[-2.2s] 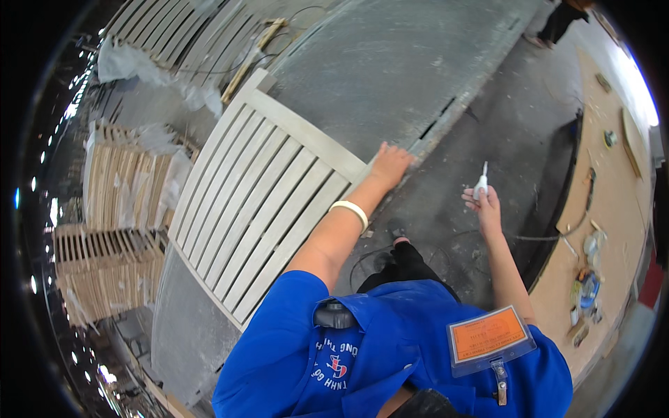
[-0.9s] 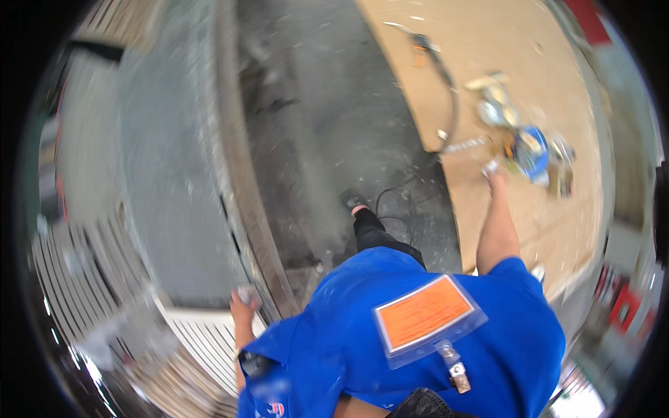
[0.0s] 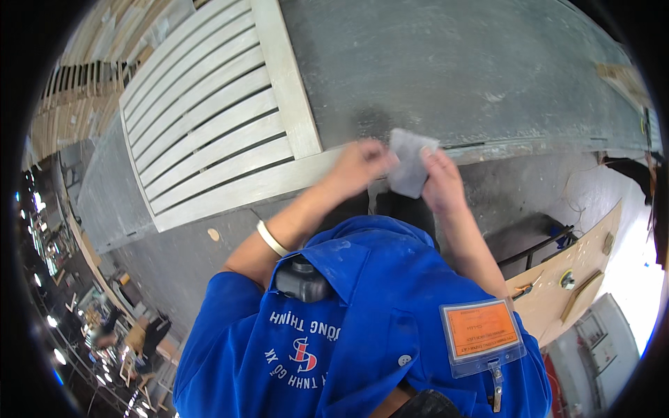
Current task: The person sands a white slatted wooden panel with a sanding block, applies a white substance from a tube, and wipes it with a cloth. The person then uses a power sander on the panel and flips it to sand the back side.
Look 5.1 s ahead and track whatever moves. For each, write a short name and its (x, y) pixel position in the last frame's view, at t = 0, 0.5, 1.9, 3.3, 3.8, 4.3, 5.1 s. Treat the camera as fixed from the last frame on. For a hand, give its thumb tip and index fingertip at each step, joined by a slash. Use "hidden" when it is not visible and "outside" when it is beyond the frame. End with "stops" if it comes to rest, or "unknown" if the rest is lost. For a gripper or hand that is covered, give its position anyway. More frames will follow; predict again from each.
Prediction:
gray sandpaper piece: (411, 162) (337, 155) (349, 156) (349, 152) (359, 121) (363, 154) (343, 157)
left hand: (386, 152)/(382, 147) (291, 60)/(265, 43) (295, 57)/(267, 43) (292, 60)/(264, 44) stops
right hand: (423, 150)/(406, 142) (346, 156)/(344, 159) (350, 163)/(341, 158) (350, 156)/(345, 157) (364, 125)/(360, 126) (361, 145)/(358, 140) (344, 159)/(340, 161)

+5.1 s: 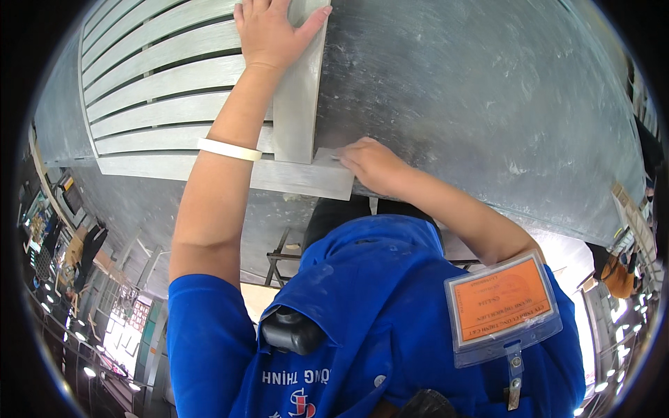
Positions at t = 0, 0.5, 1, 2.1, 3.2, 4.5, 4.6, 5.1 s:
white slatted wooden panel: (193, 84) (193, 84) (193, 84) (193, 84) (193, 84) (193, 84) (193, 84) outside
gray sandpaper piece: (334, 156) (322, 157) (335, 157) (366, 158) (336, 154) (453, 165) (459, 172) (482, 214)
left hand: (318, 13)/outside (321, 14)/outside (320, 13)/outside (317, 16)/outside (321, 18)/outside outside outside outside
right hand: (335, 162)/(329, 156) (335, 164)/(328, 157) (344, 165)/(334, 159) (358, 160)/(349, 155) (340, 157)/(336, 154) (462, 171)/(458, 157) (468, 177)/(464, 163) (464, 224)/(482, 206)

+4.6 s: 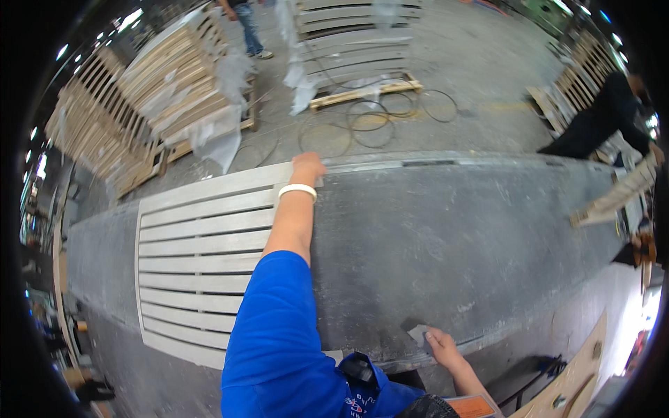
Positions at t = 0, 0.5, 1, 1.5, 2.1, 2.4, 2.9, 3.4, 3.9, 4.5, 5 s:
white slatted wooden panel: (219, 256) (228, 236) (229, 253) (219, 259) (218, 270) stops
gray sandpaper piece: (419, 334) (458, 351) hidden hidden outside outside hidden hidden hidden hidden hidden
air blow gun with orange trigger: hidden outside outside (514, 415) outside outside outside outside (234, 381) (147, 340) (131, 234)
left hand: (320, 168)/(314, 162) (289, 227)/(278, 204) (300, 330)/(283, 309) (311, 357)/(292, 327) (321, 414)/(321, 401) outside outside/(293, 411) (274, 359)/(270, 341) (220, 356)/(214, 338) (160, 327)/(151, 312) (155, 309)/(149, 297)
right hand: (426, 334)/(422, 327) (442, 365)/(458, 345) outside outside outside outside outside outside/(339, 416) (242, 384)/(259, 389) (151, 329)/(167, 330) (133, 239)/(147, 242)

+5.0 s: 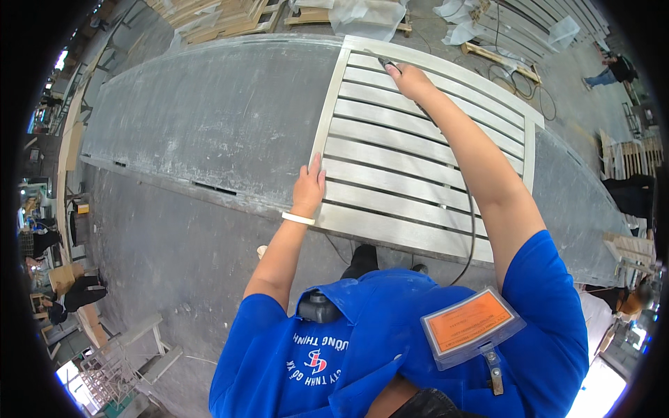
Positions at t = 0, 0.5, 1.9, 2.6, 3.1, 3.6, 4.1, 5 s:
air blow gun with orange trigger: (390, 66) (401, 52) (485, 171) (540, 220) (536, 243) (522, 298) (571, 195) (571, 293)
left hand: (323, 173)/(317, 155) (320, 175)/(316, 156) (394, 172)/(394, 144) (398, 175)/(396, 146) (423, 187)/(428, 160) (437, 225)/(450, 199) (446, 241)/(458, 221) (436, 237)/(451, 216)
right hand: (380, 72)/(390, 86) (403, 45)/(406, 61) (486, 163)/(474, 172) (518, 216)/(502, 220) (517, 242)/(505, 246) (512, 300)/(500, 308) (542, 174)/(541, 189) (540, 292)/(525, 296)

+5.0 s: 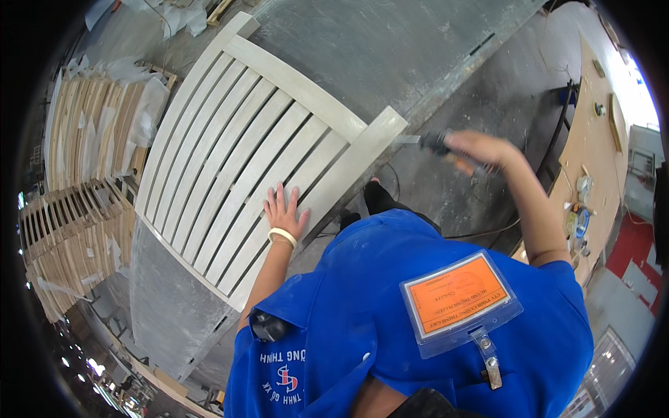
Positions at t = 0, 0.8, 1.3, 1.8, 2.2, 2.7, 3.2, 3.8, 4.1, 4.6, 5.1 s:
white slatted wooden panel: (246, 167) (243, 173) (235, 160) (252, 168) (248, 169) (248, 177) (250, 181) (252, 187) (255, 192) (172, 140) (159, 125)
gray sandpaper piece: hidden hidden hidden hidden hidden (428, 108) hidden hidden hidden (448, 7) outside
air blow gun with orange trigger: (439, 144) (431, 241) (513, 104) (489, 49) (487, 58) (481, 39) stops
left hand: (308, 212)/(295, 188) (299, 223)/(306, 199) (261, 256)/(260, 214) (301, 251)/(300, 216) (306, 246)/(310, 211) (313, 227)/(317, 199) (316, 235)/(311, 209) (315, 236)/(313, 215) (310, 253)/(302, 222) (135, 261)/(104, 267) (89, 217)/(67, 230)
right hand: (447, 137)/(441, 155) (428, 210)/(424, 216) (490, 101)/(491, 105) (474, 51)/(476, 53) (477, 63)/(484, 65) (415, 80)/(404, 92) (411, 110)/(409, 106) (414, 120)/(410, 113) (442, 76)/(433, 83) outside unknown

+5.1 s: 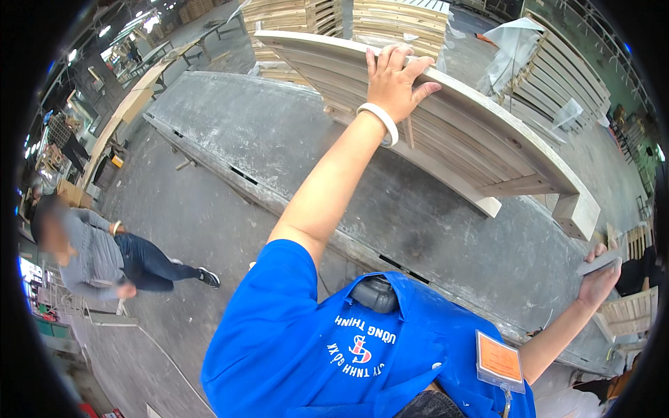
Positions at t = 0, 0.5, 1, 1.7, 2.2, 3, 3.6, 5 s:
white slatted wooden panel: (439, 131) (412, 117) (405, 108) (425, 114) (440, 109) (476, 128) (479, 141) (428, 105)
gray sandpaper piece: (599, 262) (571, 203) (563, 186) (563, 173) (568, 174) (576, 176) (569, 160) hidden
left hand: (439, 90)/(430, 63) (446, 91)/(437, 66) (313, 39)/(283, 24) (453, 91)/(439, 53) (480, 87)/(476, 62) (508, 113)/(496, 83) (482, 82)/(471, 52) (366, 216)/(363, 174)
right hand: (619, 257)/(609, 236) (579, 199)/(580, 178) (571, 173)/(575, 158) (575, 162)/(576, 151) (551, 412)/(554, 408) (571, 193)/(573, 169) (547, 158)/(555, 151) (564, 100)/(564, 91)

